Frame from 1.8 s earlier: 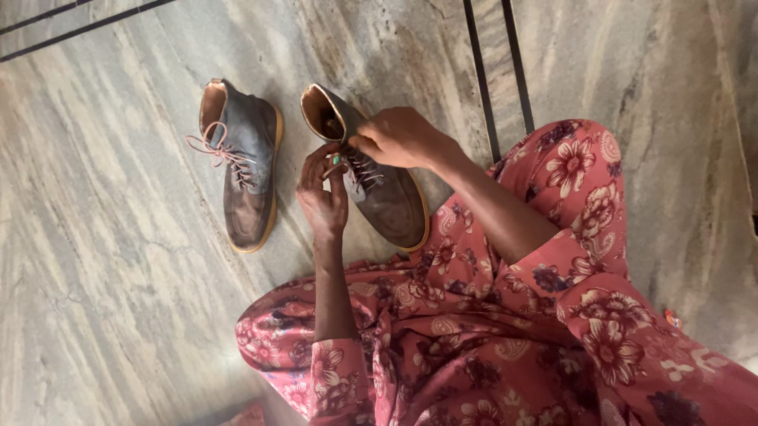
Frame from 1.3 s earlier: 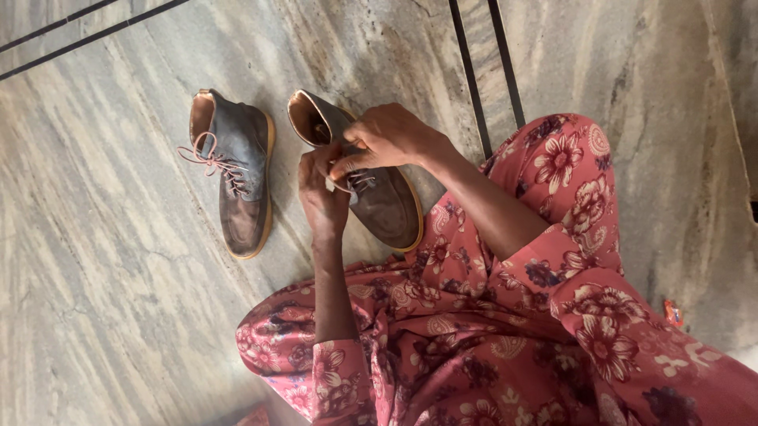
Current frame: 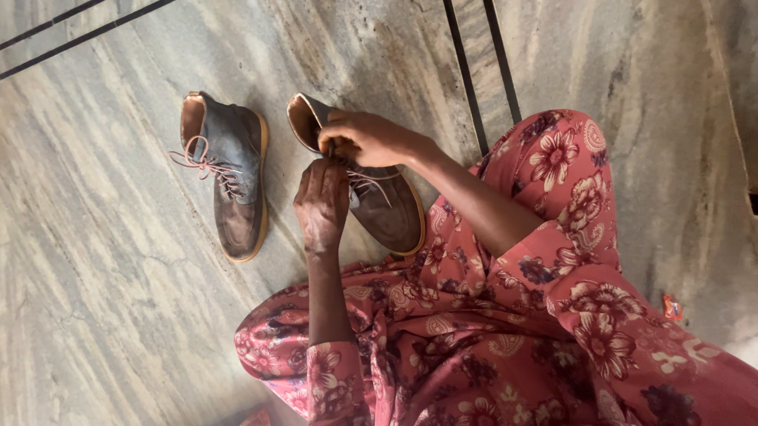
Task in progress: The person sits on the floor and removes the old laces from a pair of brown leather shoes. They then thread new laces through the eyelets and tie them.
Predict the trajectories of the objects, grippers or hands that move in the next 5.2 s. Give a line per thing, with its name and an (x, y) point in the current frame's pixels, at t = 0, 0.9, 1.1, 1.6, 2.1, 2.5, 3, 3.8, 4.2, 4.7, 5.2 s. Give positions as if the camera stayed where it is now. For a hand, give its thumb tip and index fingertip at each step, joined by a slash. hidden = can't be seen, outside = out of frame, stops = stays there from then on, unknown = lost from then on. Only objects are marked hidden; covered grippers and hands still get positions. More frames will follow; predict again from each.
left hand: (340, 175)/(339, 167) (330, 174)/(325, 167) (330, 173)/(323, 167) (330, 174)/(328, 166) (339, 172)/(329, 165) (333, 175)/(330, 173) (330, 173)/(327, 165) (333, 177)/(332, 170) (346, 171)/(335, 164) (350, 175)/(345, 164) (348, 176)/(344, 162)
right hand: (340, 155)/(328, 152) (331, 159)/(330, 158) (335, 175)/(330, 163) (335, 169)/(334, 156) (336, 167)/(327, 162) (334, 169)/(338, 162) (345, 160)/(319, 153) (341, 167)/(339, 161) (339, 171)/(336, 147) (343, 169)/(352, 157) (344, 166)/(345, 160)

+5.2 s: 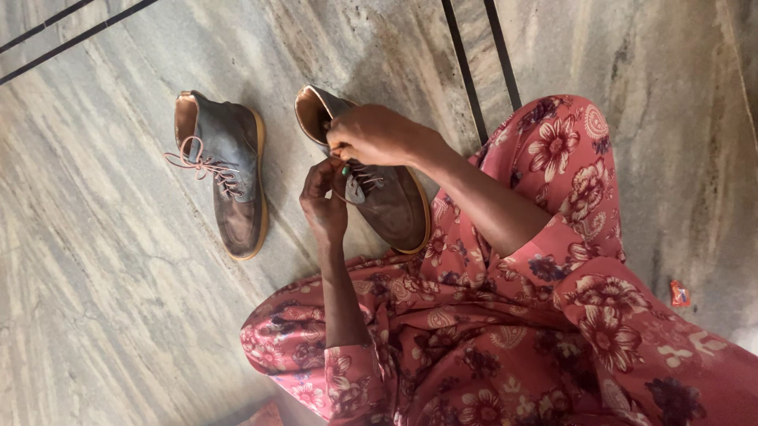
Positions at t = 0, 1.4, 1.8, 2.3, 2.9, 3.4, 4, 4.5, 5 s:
pinkish-brown shoelace: (353, 173) (351, 181) (349, 178) (344, 178) (348, 180) (345, 176) (337, 172) (348, 176) (354, 173)
left hand: (344, 171)/(339, 157) (340, 170)/(336, 161) (341, 168)/(336, 158) (319, 179)/(329, 164) (319, 180)/(328, 167) (317, 191)/(321, 172) (294, 216)/(304, 215) (342, 193)/(330, 176) (346, 175)/(343, 174)
right hand: (339, 161)/(340, 155) (350, 181)/(327, 141) (352, 160)/(334, 152) (350, 162)/(335, 153) (349, 164)/(341, 157) (351, 164)/(348, 158) (345, 162)/(343, 154) (347, 164)/(344, 156) (348, 163)/(349, 156)

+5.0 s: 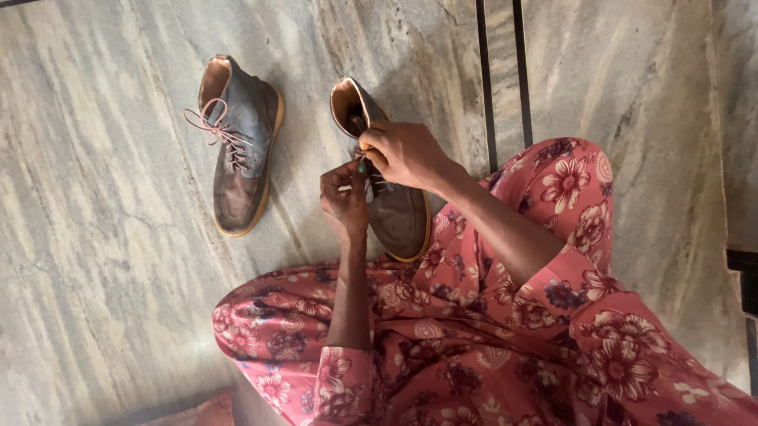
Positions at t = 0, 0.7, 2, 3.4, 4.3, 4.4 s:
left hand: (359, 167)/(355, 166) (352, 163)/(359, 154) (363, 171)/(358, 159) (358, 171)/(343, 156) (360, 176)/(349, 166) (365, 168)/(353, 157)
right hand: (369, 153)/(371, 147) (365, 166)/(364, 144) (372, 141)/(384, 135) (379, 145)/(381, 144) (386, 125)/(385, 124) (381, 133)/(383, 128)

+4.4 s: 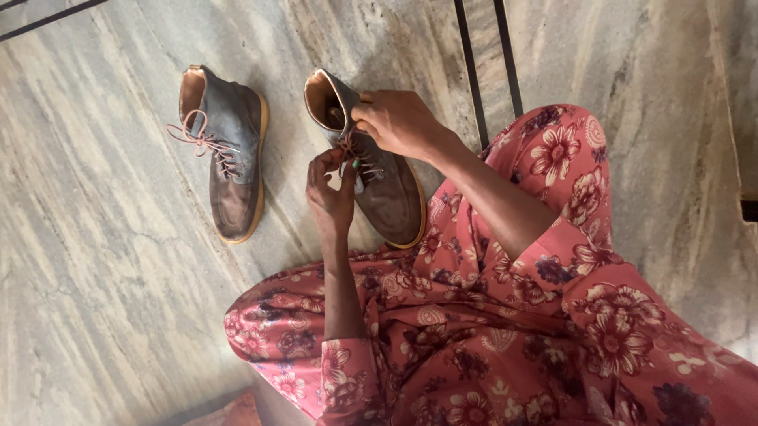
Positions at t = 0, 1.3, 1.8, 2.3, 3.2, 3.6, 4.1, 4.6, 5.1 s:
left hand: (352, 163)/(338, 154) (347, 149)/(343, 146) (348, 157)/(340, 149) (348, 157)/(329, 145) (349, 157)/(344, 152) (351, 158)/(343, 154) (353, 156)/(346, 154) (345, 158)/(326, 153) (344, 158)/(325, 148)

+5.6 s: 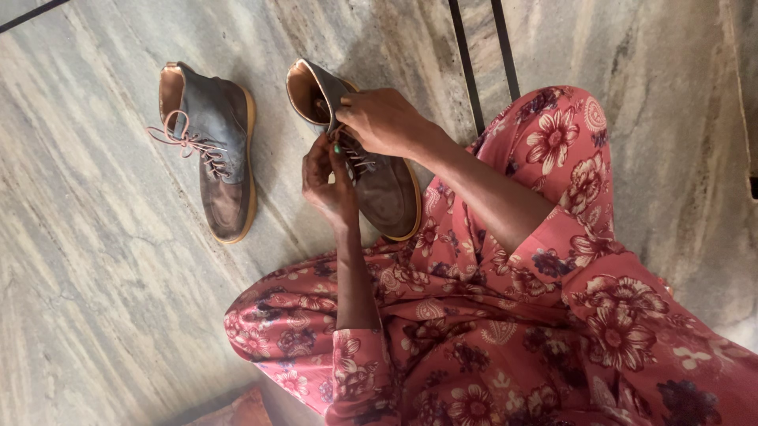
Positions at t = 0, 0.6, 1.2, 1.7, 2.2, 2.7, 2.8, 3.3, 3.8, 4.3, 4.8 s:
left hand: (333, 149)/(324, 136) (336, 150)/(313, 139) (334, 151)/(326, 137) (338, 145)/(324, 124) (324, 139)/(312, 130) (282, 166)/(275, 165) (296, 163)/(284, 164) (340, 157)/(338, 154) (343, 152)/(337, 150) (338, 152)/(321, 148) (328, 148)/(324, 147)
right hand: (358, 125)/(352, 122) (357, 129)/(353, 124) (363, 128)/(355, 123) (361, 129)/(355, 124) (361, 130)/(354, 125) (356, 131)/(354, 125) (355, 131)/(355, 125) (351, 133)/(354, 127) (355, 136)/(355, 129) (354, 129)/(356, 126) (344, 137)/(345, 127)

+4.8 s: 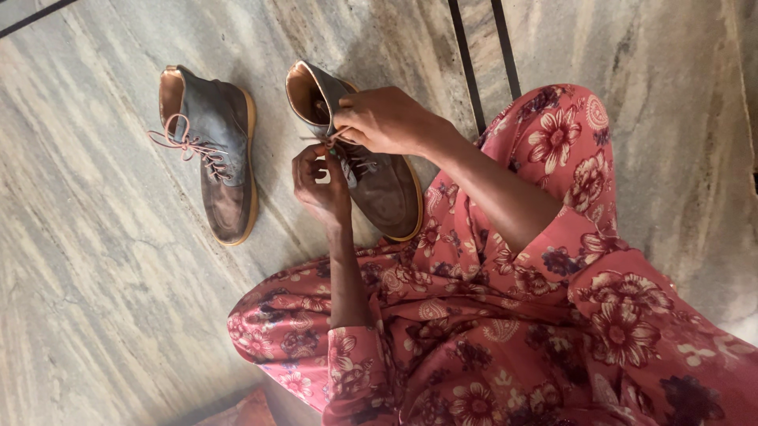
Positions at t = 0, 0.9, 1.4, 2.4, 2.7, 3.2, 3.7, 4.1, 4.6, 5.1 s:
brown leather ankle boot: (219, 153) (219, 153) (219, 153) (199, 174) (222, 159) (245, 138) (266, 113) (346, 54) (326, 91) (302, 133)
brown leather ankle boot: (364, 155) (364, 155) (364, 155) (353, 173) (352, 164) (310, 111) (277, 130) stops
pinkish-brown shoelace: (340, 143) (342, 146) (347, 146) (208, 171) stops
left hand: (328, 149)/(324, 148) (342, 160)/(335, 158) (343, 155)/(342, 155) (242, 209)/(197, 222) (292, 221)/(228, 208) (318, 177)/(264, 184) (348, 182)/(297, 164) (401, 155)/(347, 131) (372, 181)/(327, 176) (328, 203)/(314, 211)
right hand: (344, 138)/(344, 128) (353, 117)/(354, 116) (341, 120)/(357, 118) (372, 228)/(363, 154) (358, 192)/(348, 131) (329, 146)/(322, 94) (370, 88)/(372, 67) (381, 90)/(408, 46) (357, 116)/(365, 70) (357, 140)/(375, 102)

